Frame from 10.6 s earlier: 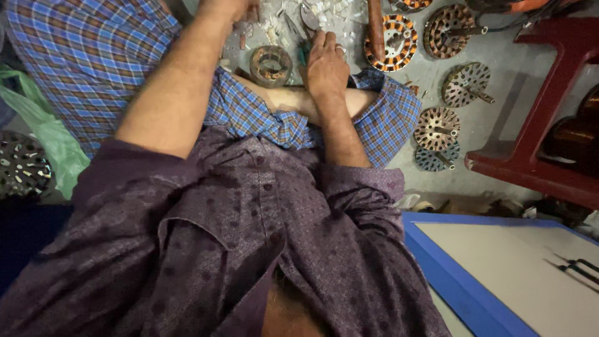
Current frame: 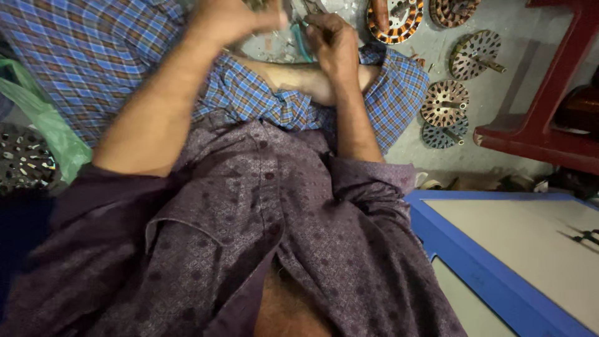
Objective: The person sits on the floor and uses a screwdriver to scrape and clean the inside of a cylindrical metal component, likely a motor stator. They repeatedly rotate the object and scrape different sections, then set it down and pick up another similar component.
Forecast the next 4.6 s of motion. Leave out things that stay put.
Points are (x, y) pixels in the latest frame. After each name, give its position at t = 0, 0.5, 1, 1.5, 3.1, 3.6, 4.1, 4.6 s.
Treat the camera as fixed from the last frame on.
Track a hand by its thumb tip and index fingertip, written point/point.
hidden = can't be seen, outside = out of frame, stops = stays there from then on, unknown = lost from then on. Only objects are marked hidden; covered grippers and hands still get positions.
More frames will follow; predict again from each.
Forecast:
cylindrical metal motor stator: (262, 17) hidden hidden hidden hidden outside outside outside
right hand: (308, 30)/(307, 18) (281, 42)/(291, 30) (260, 49)/(248, 38) outside outside outside outside outside

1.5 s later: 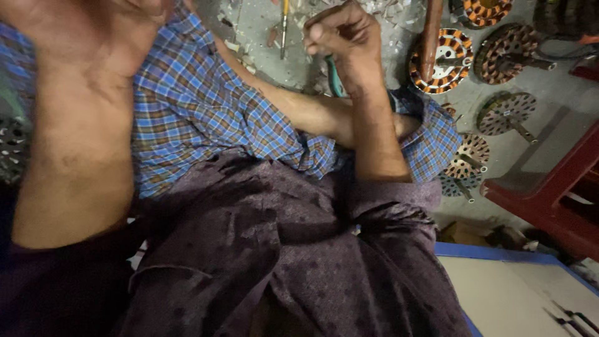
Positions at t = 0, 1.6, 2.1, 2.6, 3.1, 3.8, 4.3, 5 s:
cylindrical metal motor stator: hidden hidden (74, 13) (87, 46) (58, 30) (155, 32) (297, 77) (321, 99)
left hand: outside/(121, 2) outside/(131, 23) outside (78, 54)/(98, 80) (42, 41)/(85, 18) outside (297, 31)/(318, 58) (328, 85)/(323, 90)
right hand: (313, 31)/(321, 30) (316, 10)/(317, 12) outside outside outside outside outside outside

